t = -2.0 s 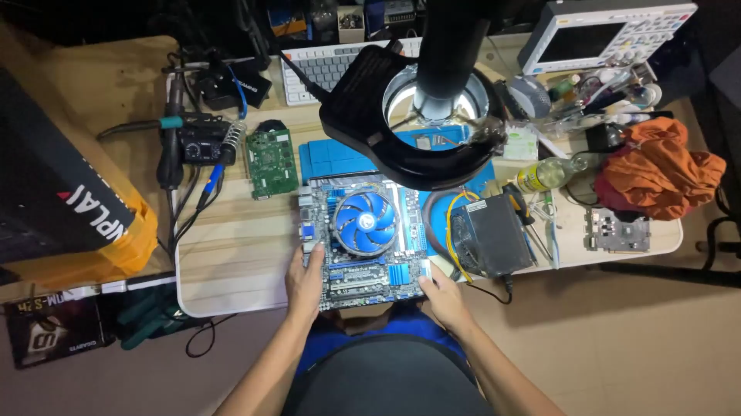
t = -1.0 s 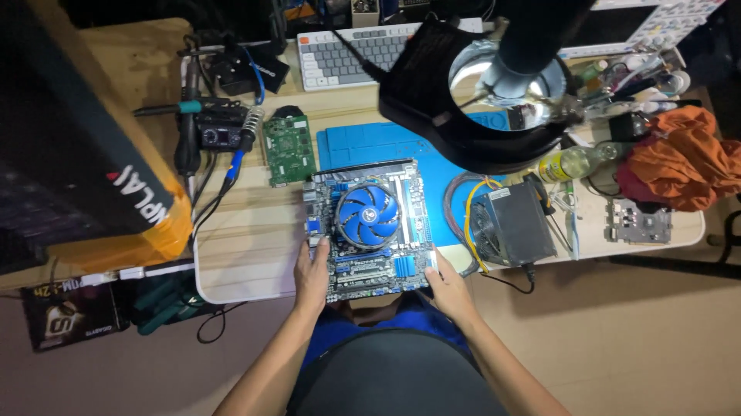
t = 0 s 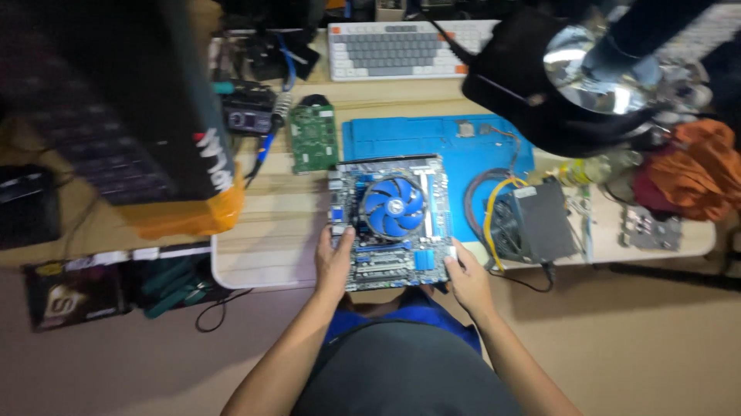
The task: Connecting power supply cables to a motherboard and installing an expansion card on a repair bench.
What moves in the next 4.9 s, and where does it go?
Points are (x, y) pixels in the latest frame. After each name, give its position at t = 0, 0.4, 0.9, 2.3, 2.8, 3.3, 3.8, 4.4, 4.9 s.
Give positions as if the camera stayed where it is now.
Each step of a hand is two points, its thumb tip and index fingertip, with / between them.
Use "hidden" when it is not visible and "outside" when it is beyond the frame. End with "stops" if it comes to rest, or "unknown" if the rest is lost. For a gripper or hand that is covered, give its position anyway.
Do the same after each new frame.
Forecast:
sleeved 24-pin power cable: (469, 203) (469, 203) (471, 221) (485, 229) (484, 221) (475, 194) stops
left hand: (354, 225)/(336, 222) (335, 247)/(326, 235) (349, 310)/(351, 304) (467, 299)/(465, 286) (457, 251)/(458, 245) (341, 261)/(342, 251) (344, 250)/(328, 236) (342, 245)/(333, 235) (342, 244)/(334, 235)
right hand: (448, 257)/(452, 238) (480, 296)/(476, 285) (472, 290)/(465, 286) (497, 277)/(499, 282) (468, 261)/(467, 267) (459, 223)/(470, 235) (455, 221)/(466, 234) (453, 220)/(461, 230) (450, 221)/(459, 227)

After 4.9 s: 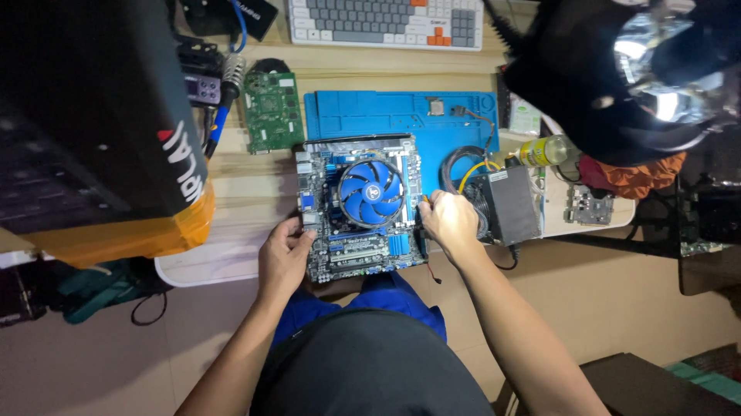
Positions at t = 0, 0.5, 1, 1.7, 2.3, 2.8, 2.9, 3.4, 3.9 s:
motherboard with blue CPU fan: (361, 208) (364, 211) (363, 215) (382, 222) (380, 221) stops
sleeved 24-pin power cable: (447, 173) (464, 205) (462, 208) (472, 211) (474, 209) (474, 210) (477, 209) (478, 211) (489, 218)
yellow and black CPU power cable: (467, 173) (467, 173) (467, 173) (467, 173) (467, 173) (467, 173) (467, 173) (463, 245) (456, 243)
left hand: (313, 233)/(302, 223) (407, 209)/(413, 199) (406, 199)/(412, 197) (411, 216)/(417, 209) (413, 217)/(420, 213) (422, 215)/(429, 211) (425, 216)/(431, 213) (424, 205)/(417, 206) (442, 204)/(447, 205)
right hand: (424, 205)/(431, 211) (422, 244)/(433, 236) (414, 232)/(420, 232) (419, 223)/(423, 217) (409, 230)/(413, 220) (403, 226)/(411, 217) (404, 228)/(413, 218) (447, 267)/(449, 262) (448, 262)/(442, 258)

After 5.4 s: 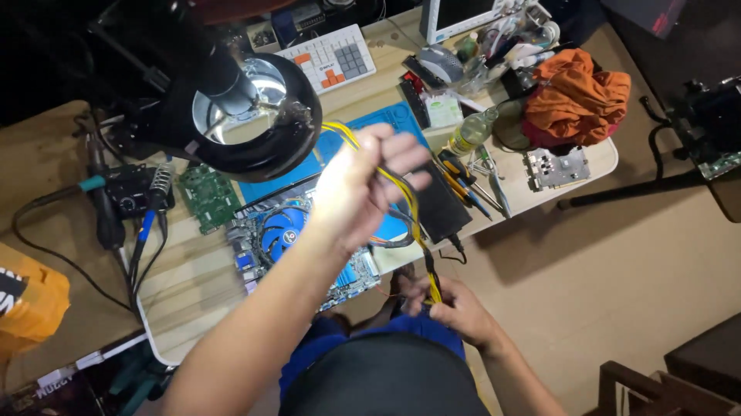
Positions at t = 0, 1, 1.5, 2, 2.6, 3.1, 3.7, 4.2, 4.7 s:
yellow and black CPU power cable: (408, 196) (424, 153) (293, 79) (207, 179) (233, 157) (225, 163) (230, 160) (205, 159) (200, 162)
left hand: (372, 140)/(392, 133) (246, 85)/(303, 105) (284, 162)/(288, 168) (185, 211)/(196, 215) (230, 273)/(237, 254) (233, 273)/(238, 251) (214, 266)/(214, 242) (231, 265)/(223, 240) (274, 244)/(261, 219)
right hand: (431, 311)/(410, 296) (400, 112)/(384, 131) (327, 92)/(323, 99) (300, 150)/(300, 155) (281, 228)/(273, 222) (258, 240)/(258, 238) (316, 214)/(308, 205) (272, 235)/(270, 224) (278, 234)/(280, 238)

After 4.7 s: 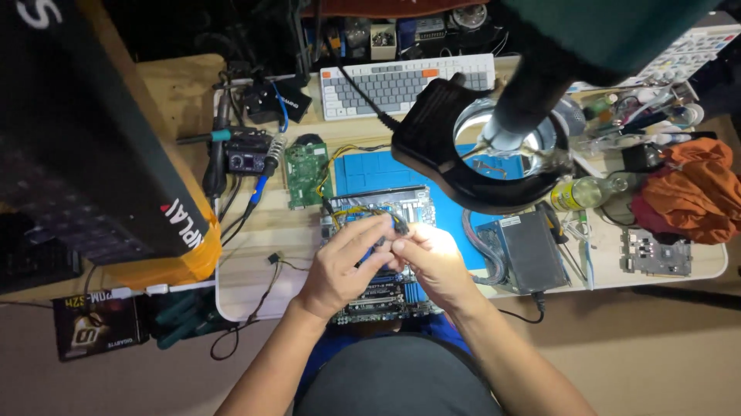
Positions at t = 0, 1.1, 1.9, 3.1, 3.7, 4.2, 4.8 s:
yellow and black CPU power cable: (339, 150) (340, 183) (451, 172) (456, 174) (345, 156) (329, 150) (319, 153)
left hand: (393, 251)/(393, 225) (414, 216)/(419, 214) (417, 216)/(416, 216) (437, 230)/(435, 235) (418, 245)/(415, 221) (400, 251)/(400, 235) (368, 243)/(371, 241)
right hand: (392, 240)/(391, 244) (431, 224)/(439, 229) (454, 223)/(453, 231) (450, 220)/(449, 211) (432, 232)/(437, 226) (398, 250)/(386, 244) (380, 211)/(365, 197)

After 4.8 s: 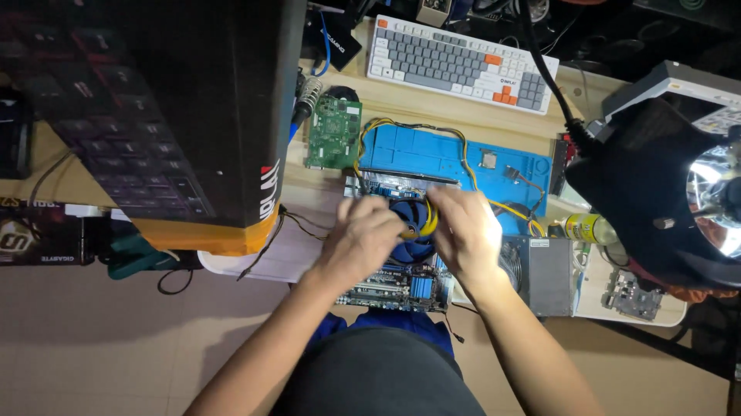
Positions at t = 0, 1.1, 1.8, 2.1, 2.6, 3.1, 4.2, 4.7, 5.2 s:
yellow and black CPU power cable: (380, 121) (376, 103) (377, 102) (378, 101) (378, 101) (383, 100) (382, 100) (393, 101) (391, 100)
left hand: (402, 234)/(405, 233) (366, 181)/(369, 175) (372, 184)/(374, 176) (365, 185)/(372, 176) (366, 184)/(373, 175) (373, 178)/(378, 173) (369, 184)/(379, 176) (373, 174)/(384, 161) (369, 180)/(380, 163)
right hand: (437, 209)/(427, 190) (378, 181)/(374, 176) (378, 185)/(375, 177) (380, 187)/(377, 178) (379, 191)/(378, 179) (377, 184)/(376, 175) (381, 191)/(378, 179) (374, 181)/(374, 173) (376, 184)/(376, 173)

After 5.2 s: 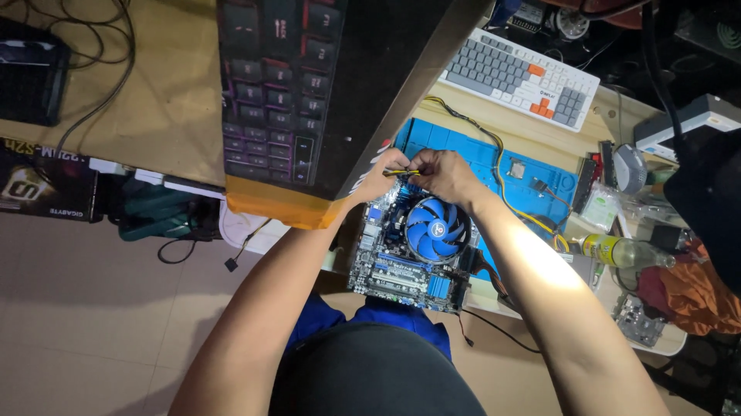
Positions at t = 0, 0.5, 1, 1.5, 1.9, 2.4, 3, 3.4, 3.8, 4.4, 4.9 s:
left hand: (398, 177)/(412, 161) (406, 177)/(408, 167) (404, 178)/(404, 173) (402, 182)/(407, 176) (402, 181)/(407, 181) (403, 174)/(410, 168) (405, 174)/(411, 165) (405, 176)/(411, 168) (404, 178)/(409, 170) (407, 172)/(407, 171) (404, 179)/(402, 169)
right hand: (408, 182)/(409, 171) (407, 183)/(410, 173) (411, 182)/(410, 179) (425, 183)/(425, 174) (427, 184)/(425, 174) (410, 179)/(409, 169) (408, 181)/(410, 173) (408, 181)/(410, 173) (408, 182)/(410, 174) (407, 184)/(412, 179) (403, 183)/(405, 175)

